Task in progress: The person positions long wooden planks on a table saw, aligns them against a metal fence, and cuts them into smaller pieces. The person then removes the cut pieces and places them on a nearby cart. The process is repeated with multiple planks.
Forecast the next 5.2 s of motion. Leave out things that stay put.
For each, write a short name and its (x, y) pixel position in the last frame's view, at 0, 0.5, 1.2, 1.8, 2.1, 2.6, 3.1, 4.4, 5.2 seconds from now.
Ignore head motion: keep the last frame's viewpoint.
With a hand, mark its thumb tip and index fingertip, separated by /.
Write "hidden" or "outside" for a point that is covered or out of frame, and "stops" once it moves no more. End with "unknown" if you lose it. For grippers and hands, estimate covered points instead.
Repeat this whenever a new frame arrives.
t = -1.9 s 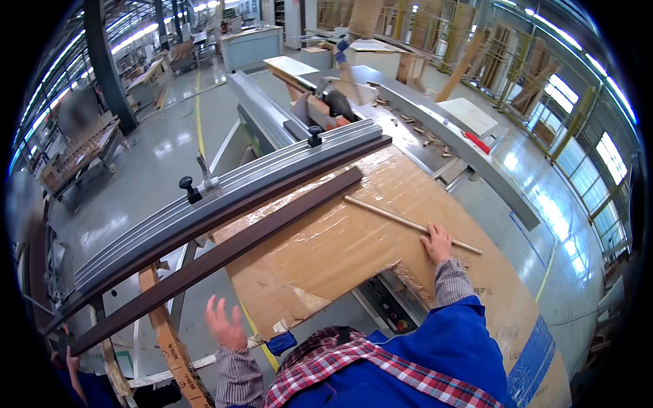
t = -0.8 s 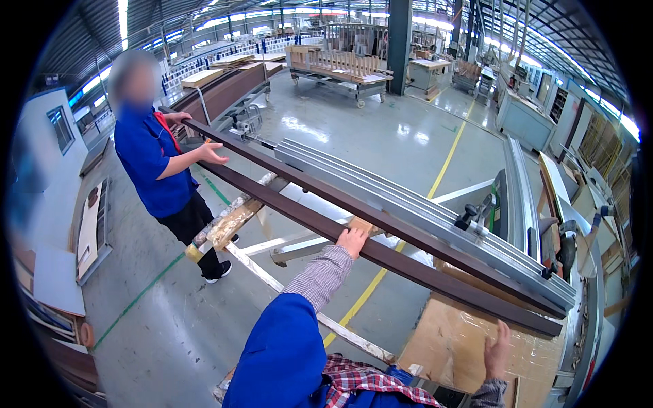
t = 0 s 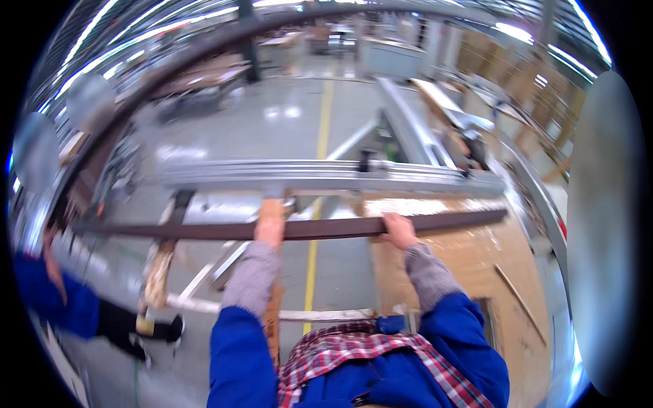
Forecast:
long dark brown wooden plank: (301, 230) (373, 229) (388, 227) (280, 227) (279, 218) (400, 208) (411, 204) (416, 200) (411, 204)
left hand: (278, 235)/(278, 224) (215, 224)/(207, 230) (221, 207)/(228, 213) (221, 217)/(226, 221) (227, 211)/(231, 215) (241, 199)/(247, 202) (244, 195)/(251, 201) (266, 193)/(260, 205) (300, 207)/(309, 194)
right hand: (381, 238)/(383, 214) (371, 242)/(377, 216) (366, 245)/(373, 222) (398, 236)/(403, 212) (400, 230)/(403, 206) (389, 221)/(396, 197) (395, 215)/(402, 193) (398, 212)/(404, 195) (386, 215)/(397, 194)

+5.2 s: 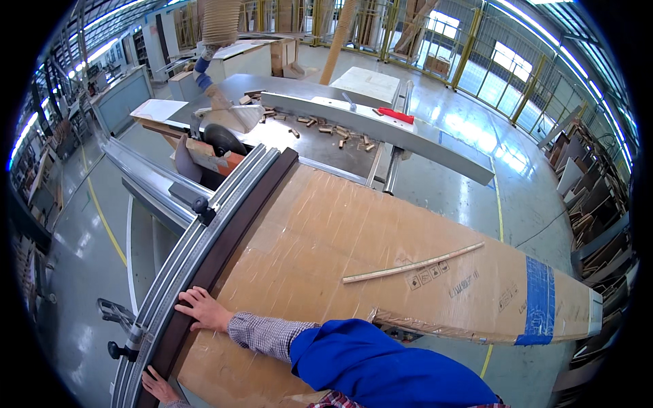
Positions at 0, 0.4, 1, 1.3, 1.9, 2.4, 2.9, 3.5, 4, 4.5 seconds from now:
long dark brown wooden plank: (206, 275) (210, 273) (206, 274) (200, 288) (213, 261) (212, 256) (207, 254) (202, 251) stops
sliding saw table with metal fence: (182, 275) (182, 275) (182, 275) (177, 281) (191, 256) (189, 251) (185, 247) (180, 245) stops
left hand: (154, 377)/(143, 365) (165, 378)/(146, 366) (160, 380)/(140, 368) (169, 378)/(136, 359) (164, 375)/(136, 352) (162, 371)/(134, 349) (158, 372)/(130, 347) (156, 369)/(125, 344) stops
right hand: (195, 331)/(177, 306) (193, 331)/(176, 306) (194, 331)/(175, 308) (204, 315)/(170, 275) (203, 310)/(173, 270) unknown

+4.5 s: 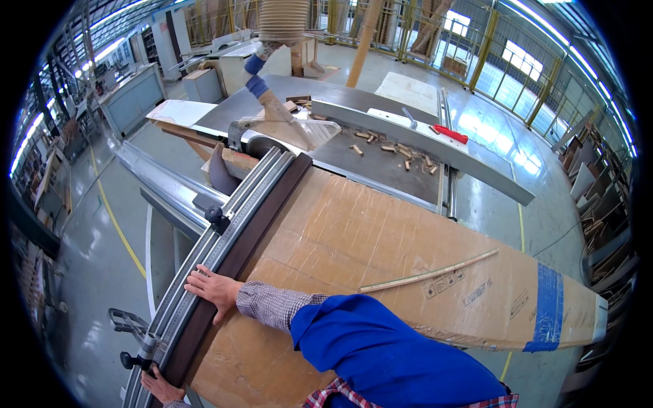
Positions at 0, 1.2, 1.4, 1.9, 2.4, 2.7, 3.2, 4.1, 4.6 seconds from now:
long dark brown wooden plank: (229, 267) (229, 268) (227, 268) (224, 266) (223, 266) (222, 266) (220, 268) (213, 327) (184, 397)
sliding saw table with metal fence: (204, 261) (204, 261) (202, 262) (199, 260) (196, 259) (196, 258) (195, 261) (193, 324) (180, 382)
left hand: (180, 384)/(148, 364) (178, 385)/(147, 363) (177, 386)/(146, 364) (174, 385)/(145, 363) (173, 384)/(143, 360) (171, 382)/(143, 359) (172, 382)/(146, 358) (197, 393)/(164, 376) (199, 407)/outside

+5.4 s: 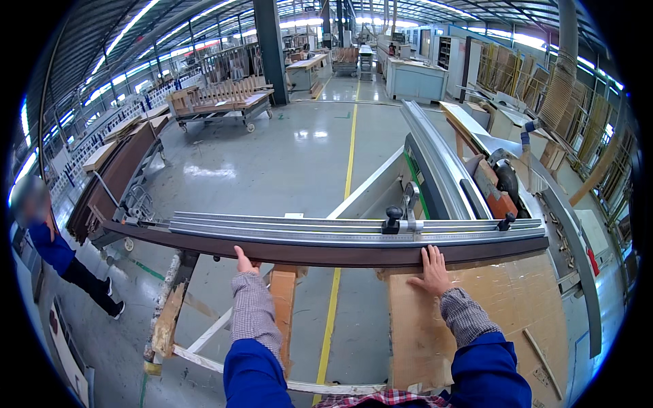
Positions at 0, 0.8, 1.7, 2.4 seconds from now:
long dark brown wooden plank: (321, 255) (321, 306) (335, 19) hidden
left hand: (234, 244)/(248, 248) (209, 304)/(222, 291) (99, 188)/(98, 138) (538, 102)/outside
right hand: (409, 282)/(425, 250) (449, 301)/(450, 279) (161, 172)/outside unknown

